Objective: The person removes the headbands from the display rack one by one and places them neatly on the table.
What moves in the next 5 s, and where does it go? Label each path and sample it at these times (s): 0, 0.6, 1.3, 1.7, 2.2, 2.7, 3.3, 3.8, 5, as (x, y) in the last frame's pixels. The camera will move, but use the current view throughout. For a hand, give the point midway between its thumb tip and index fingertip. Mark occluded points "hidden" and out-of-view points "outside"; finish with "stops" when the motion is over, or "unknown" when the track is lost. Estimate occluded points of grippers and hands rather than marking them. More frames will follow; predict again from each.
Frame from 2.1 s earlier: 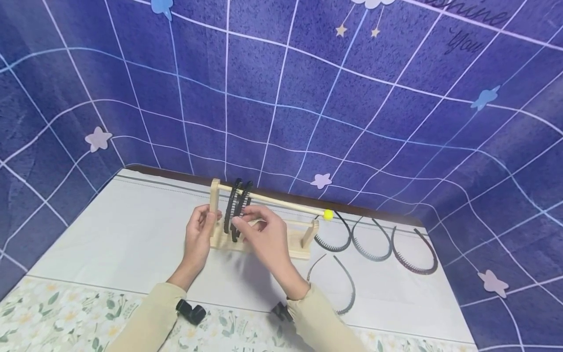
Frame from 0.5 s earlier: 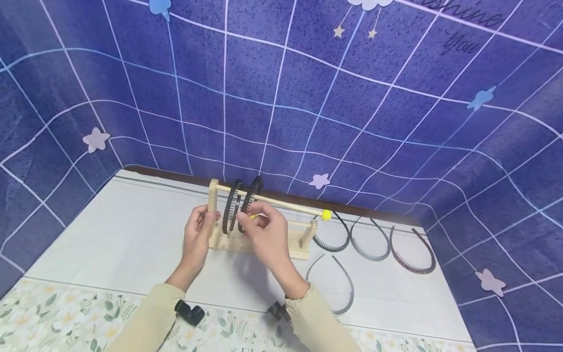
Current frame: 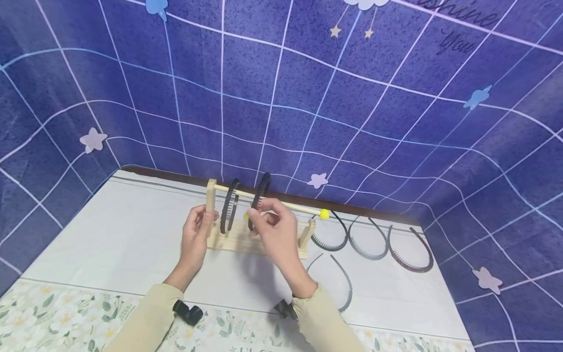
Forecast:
black toothed headband: (259, 199) (265, 197) (272, 193) (277, 191) (287, 191) (303, 189) (316, 191) (325, 192) (346, 205)
right hand: (244, 211) (251, 207) (259, 204) (263, 204) (273, 202) (291, 199) (304, 200) (314, 202) (338, 218)

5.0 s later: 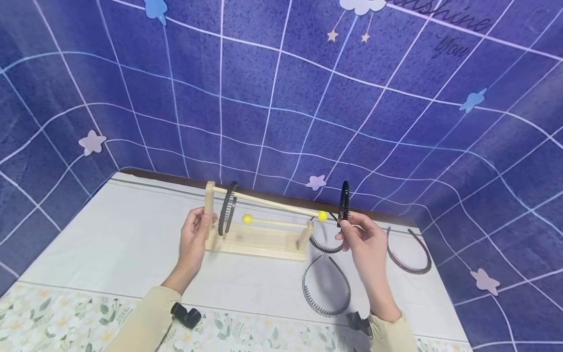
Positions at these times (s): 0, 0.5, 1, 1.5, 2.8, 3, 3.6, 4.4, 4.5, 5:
black toothed headband: (344, 206) (351, 215) (357, 229) (363, 240) (373, 263) (377, 270) (379, 289) (377, 296) stops
right hand: (336, 220) (349, 228) (358, 240) (366, 252) (381, 290) (384, 296) (390, 312) (387, 318) stops

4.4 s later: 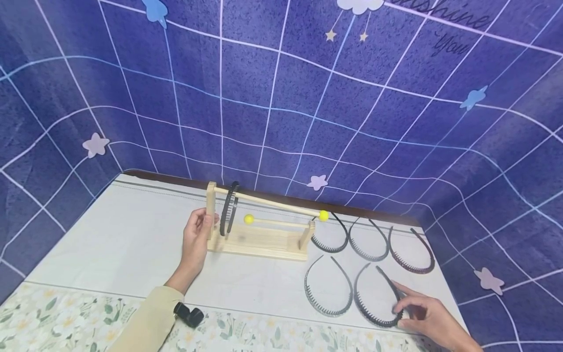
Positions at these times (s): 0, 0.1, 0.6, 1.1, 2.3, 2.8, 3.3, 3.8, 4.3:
right hand: (390, 318) (390, 318) (388, 318) (391, 308) (391, 276) (373, 265) (353, 255) (328, 247) (292, 243)

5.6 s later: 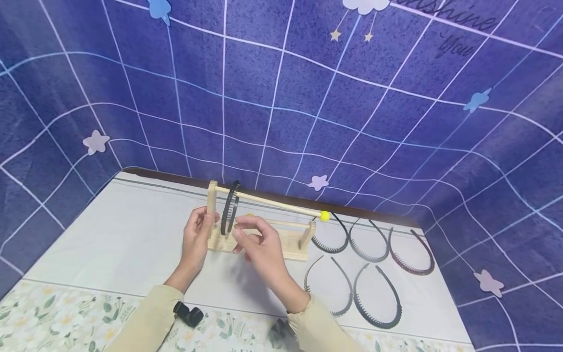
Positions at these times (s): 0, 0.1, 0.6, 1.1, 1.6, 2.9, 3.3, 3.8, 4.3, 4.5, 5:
black toothed headband: (230, 207) (230, 207) (229, 205) (230, 205) (233, 200) (257, 189) (270, 188) (282, 189) (297, 190) (304, 190) (317, 192)
right hand: (228, 226) (226, 223) (217, 216) (212, 215) (216, 212) (245, 198) (259, 198) (272, 198) (288, 199) (296, 203) (310, 204)

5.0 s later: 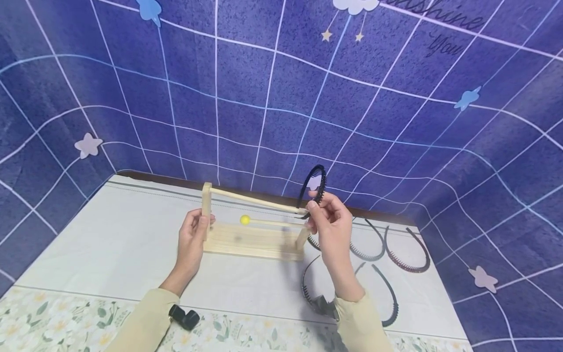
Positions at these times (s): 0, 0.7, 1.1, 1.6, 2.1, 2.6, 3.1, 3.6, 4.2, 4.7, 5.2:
black toothed headband: (312, 192) (330, 195) (334, 198) (339, 203) (344, 210) (353, 214) (362, 224) (367, 235) (383, 246) (393, 262) (410, 276)
right hand: (304, 204) (324, 208) (328, 211) (330, 211) (336, 218) (351, 223) (362, 233) (368, 252) (383, 266) (399, 284) (420, 301)

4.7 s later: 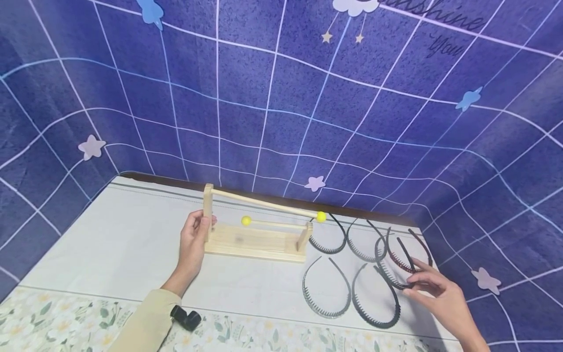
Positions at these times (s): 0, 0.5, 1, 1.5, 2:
black toothed headband: (395, 263) (412, 277) (424, 297) (428, 303) (426, 308)
right hand: (400, 285) (422, 302) (438, 319) (443, 328) (441, 334)

